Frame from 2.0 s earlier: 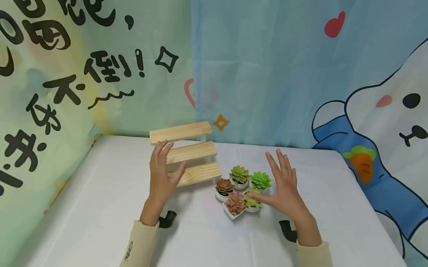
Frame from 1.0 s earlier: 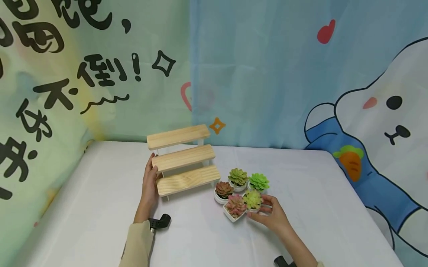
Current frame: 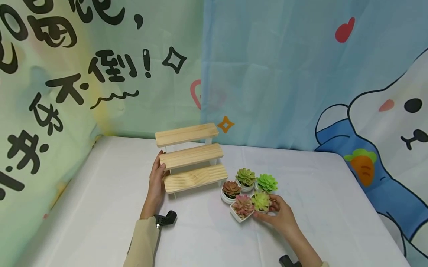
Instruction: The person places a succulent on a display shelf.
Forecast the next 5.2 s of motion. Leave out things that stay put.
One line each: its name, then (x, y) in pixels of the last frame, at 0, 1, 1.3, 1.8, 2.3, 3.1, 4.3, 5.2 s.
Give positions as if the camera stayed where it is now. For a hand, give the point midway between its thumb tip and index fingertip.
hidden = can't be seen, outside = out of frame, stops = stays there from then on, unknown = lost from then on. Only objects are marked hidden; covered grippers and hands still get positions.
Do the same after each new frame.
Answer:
yellow-green red-tipped succulent in round white pot: (261, 203) (272, 205) (270, 201) (260, 187) (246, 172) (217, 156) (195, 144) (179, 129)
right hand: (271, 199) (282, 200) (280, 195) (271, 181) (257, 169) (231, 154) (210, 142) (195, 127)

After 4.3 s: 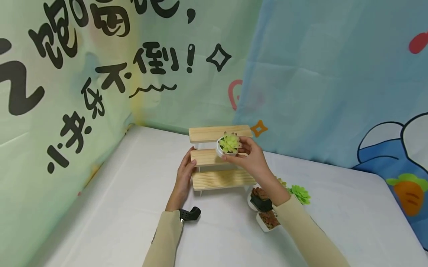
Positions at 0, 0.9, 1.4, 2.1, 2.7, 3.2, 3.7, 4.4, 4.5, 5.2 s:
yellow-green red-tipped succulent in round white pot: (228, 145) (212, 128) stops
right hand: (243, 145) (228, 128) (226, 126) (230, 130) (248, 139) (280, 149) (308, 166) (319, 185) (318, 186) (307, 194)

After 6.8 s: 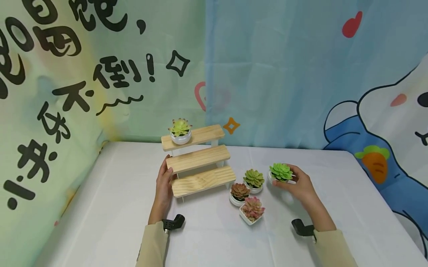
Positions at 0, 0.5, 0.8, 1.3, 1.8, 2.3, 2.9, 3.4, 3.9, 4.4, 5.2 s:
bright green succulent in round white pot: (280, 174) (277, 162) (269, 155) (256, 144) (235, 135) (220, 128) (210, 125) stops
right hand: (288, 170) (284, 157) (277, 151) (265, 141) (245, 131) (230, 126) (221, 122) (220, 120) (222, 122) (234, 125) (259, 145)

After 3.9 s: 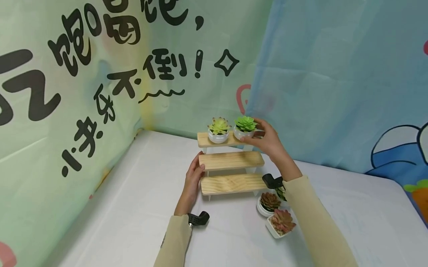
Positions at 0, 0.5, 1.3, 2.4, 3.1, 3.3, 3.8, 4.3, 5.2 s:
olive green succulent in round white pot: (281, 195) (281, 195) (281, 195) (281, 195) (284, 194) (284, 194) (288, 192) (296, 179) (279, 158)
right hand: (260, 128) (272, 133) (295, 157) (302, 189) (296, 192) (297, 192) (301, 190) (308, 179) (292, 158)

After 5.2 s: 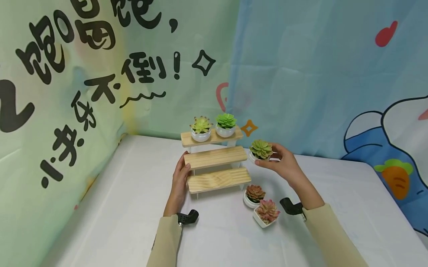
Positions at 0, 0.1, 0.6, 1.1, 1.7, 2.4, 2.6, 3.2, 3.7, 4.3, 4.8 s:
olive green succulent in round white pot: (260, 151) (256, 151) (233, 147) (213, 151) (205, 152) stops
right hand: (272, 150) (269, 149) (248, 145) (228, 151) (221, 150) (228, 151) (236, 153) (254, 161) (267, 175) (282, 190) (284, 201)

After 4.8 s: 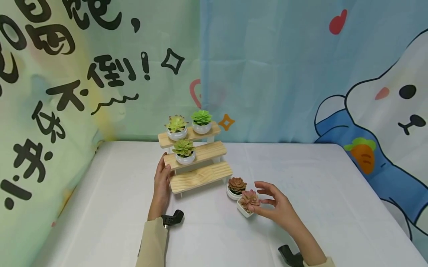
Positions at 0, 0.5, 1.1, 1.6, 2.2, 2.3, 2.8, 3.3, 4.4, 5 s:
pink succulent in square white pot: (248, 203) (248, 203) (249, 203) (249, 205) (249, 204) (249, 204) (252, 204) (257, 203) (261, 191) (258, 183)
right hand: (263, 189) (265, 194) (262, 196) (260, 196) (261, 197) (261, 197) (265, 197) (269, 196) (273, 184) (270, 176)

